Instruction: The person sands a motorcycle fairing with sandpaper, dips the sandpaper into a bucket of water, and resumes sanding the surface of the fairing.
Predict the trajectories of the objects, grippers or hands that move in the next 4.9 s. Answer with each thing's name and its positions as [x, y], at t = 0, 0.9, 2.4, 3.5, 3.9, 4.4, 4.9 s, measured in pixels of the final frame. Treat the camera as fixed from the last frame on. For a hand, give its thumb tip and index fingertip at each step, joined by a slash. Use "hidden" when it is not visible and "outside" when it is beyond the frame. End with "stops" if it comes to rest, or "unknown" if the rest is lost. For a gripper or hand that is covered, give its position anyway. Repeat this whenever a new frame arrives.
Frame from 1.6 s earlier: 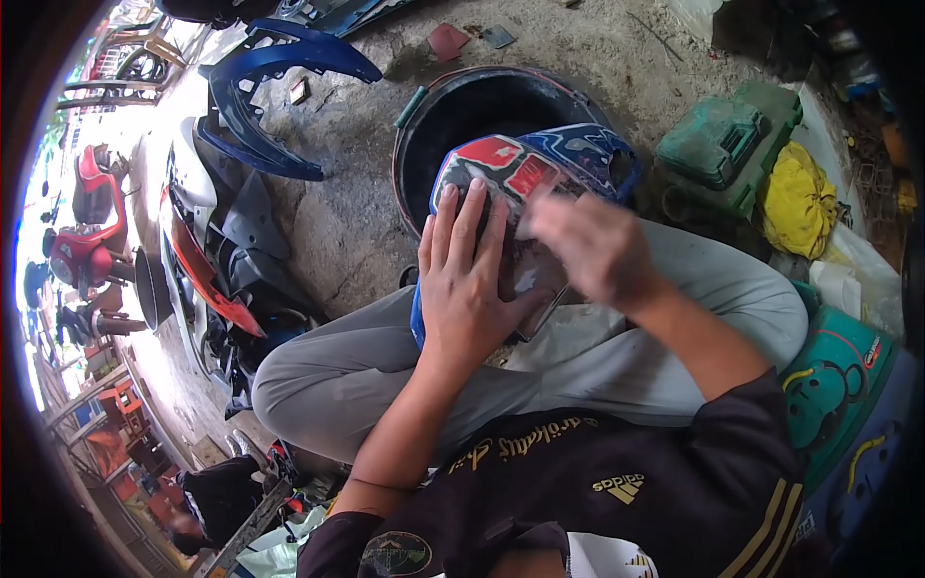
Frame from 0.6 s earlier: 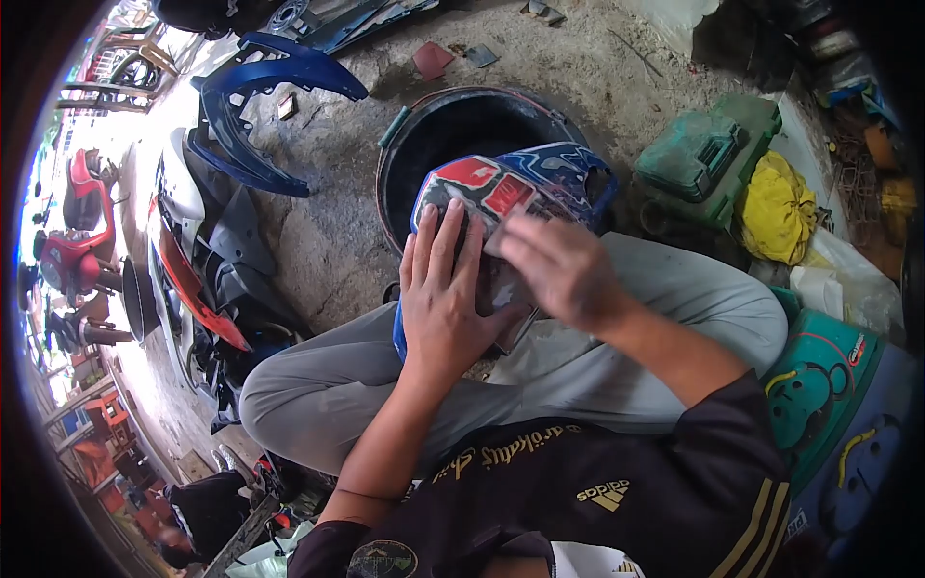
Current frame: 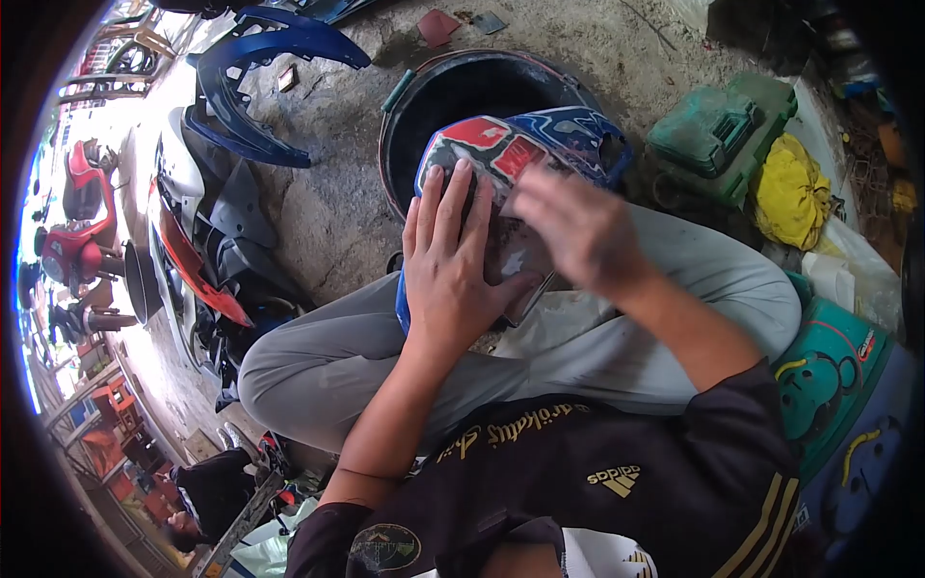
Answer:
reddish sandpaper piece: [512, 204] [545, 162] [536, 178] [546, 163] [510, 195] [511, 198] [589, 161]
right hand: [550, 198]/[532, 181] [562, 185]/[541, 165] [558, 189]/[545, 173] [554, 192]/[539, 176] [544, 199]/[526, 181] [542, 203]/[527, 185] [569, 157]/[564, 142]

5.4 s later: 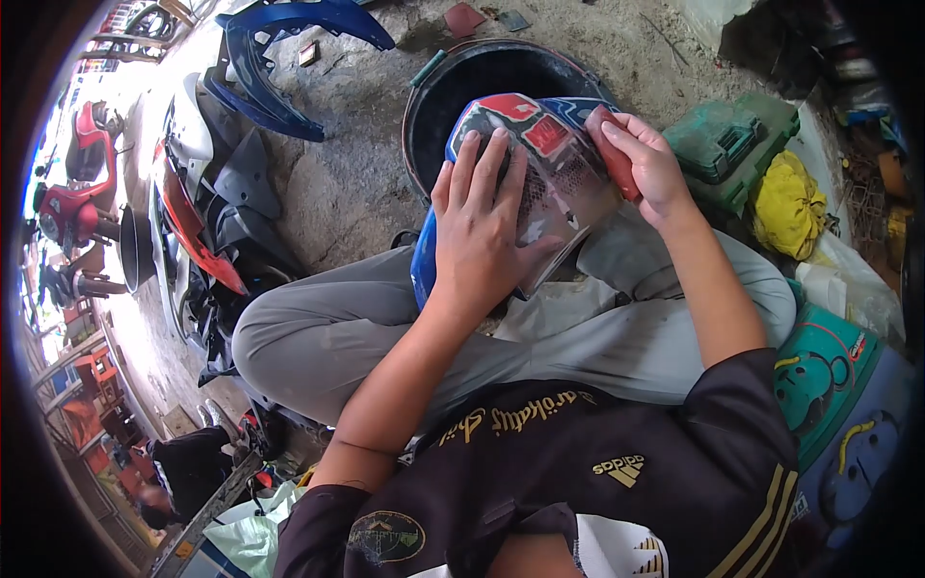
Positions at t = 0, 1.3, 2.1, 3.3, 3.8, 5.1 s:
reddish sandpaper piece: [613, 153] [573, 137] [567, 137] [567, 137] hidden [560, 144]
left hand: [551, 246]/[523, 148] [548, 246]/[525, 151] [530, 242]/[503, 152] stops
right hand: [599, 127]/[587, 119] [576, 145]/[571, 132] [577, 154]/[559, 139] [578, 149]/[562, 131] stops

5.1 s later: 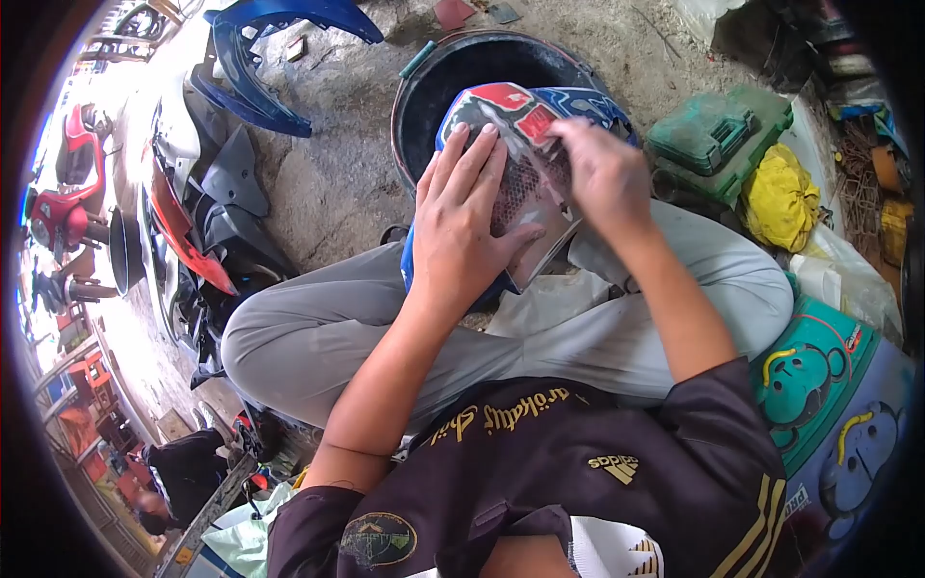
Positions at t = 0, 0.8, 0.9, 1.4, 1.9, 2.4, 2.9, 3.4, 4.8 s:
reddish sandpaper piece: [554, 134] [557, 131] [557, 130] [560, 127] [562, 124] [562, 123] [566, 124] [560, 124] [531, 161]
right hand: [573, 141]/[556, 123] [569, 146]/[550, 128] [558, 160]/[539, 141] [565, 148]/[550, 127] [573, 135]/[556, 121] [570, 139]/[556, 125] [570, 146]/[561, 127] [569, 144]/[555, 127] [553, 166]/[540, 149]

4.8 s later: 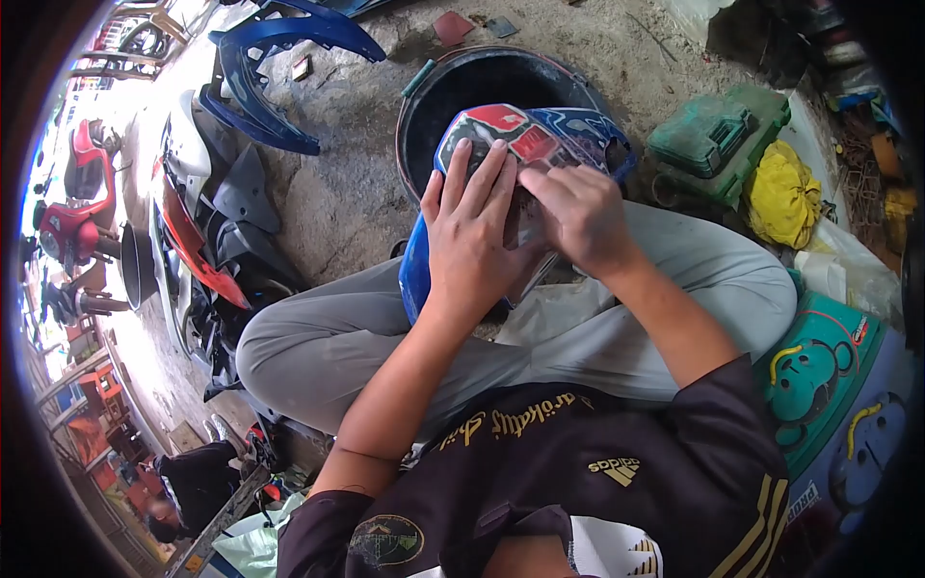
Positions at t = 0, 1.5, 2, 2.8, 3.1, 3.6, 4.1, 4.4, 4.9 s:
reddish sandpaper piece: [529, 173] [559, 147] [526, 182] [555, 144] [543, 154] [523, 171] [522, 179] [546, 149] [551, 140]
right hand: [550, 177]/[537, 161] [574, 173]/[563, 155] [554, 186]/[536, 174] [554, 173]/[544, 164] [548, 174]/[534, 164] [542, 180]/[536, 171] [545, 177]/[536, 166] [554, 163]/[550, 154] [549, 168]/[547, 153]

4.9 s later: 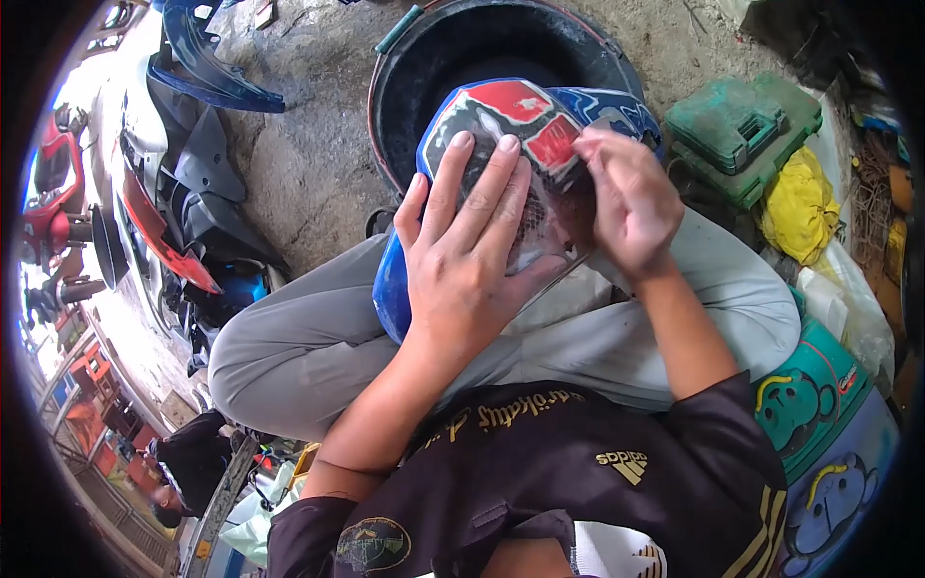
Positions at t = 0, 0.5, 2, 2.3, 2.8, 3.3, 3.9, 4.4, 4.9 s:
reddish sandpaper piece: [581, 144] [567, 160] [563, 158] [584, 142] [591, 141] [591, 143] [531, 194] [540, 181] [540, 180]
right hand: [573, 180]/[575, 164] [566, 183]/[569, 168] [576, 181]/[570, 161] [578, 186]/[569, 170] [581, 184]/[574, 164] [582, 185]/[574, 168] [563, 208]/[548, 197] [567, 193]/[558, 184] [565, 194]/[553, 184]

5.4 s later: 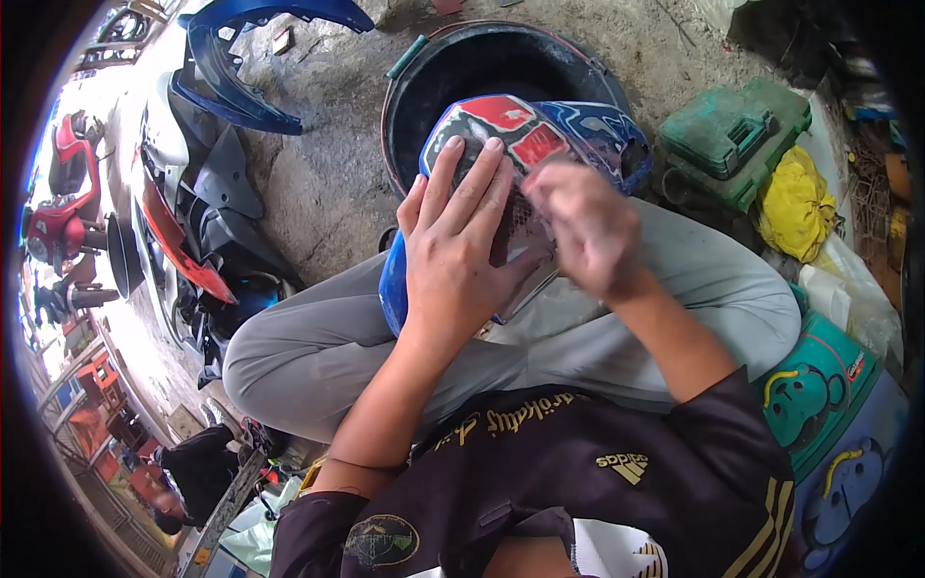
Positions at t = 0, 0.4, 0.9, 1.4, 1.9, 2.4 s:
reddish sandpaper piece: [532, 179] [574, 144] [577, 140] [565, 151] [557, 161] [552, 168]
right hand: [556, 193]/[545, 185] [575, 176]/[564, 165] [576, 174]/[563, 164] [574, 169]/[567, 159] [576, 173]/[566, 163] [571, 181]/[558, 175]

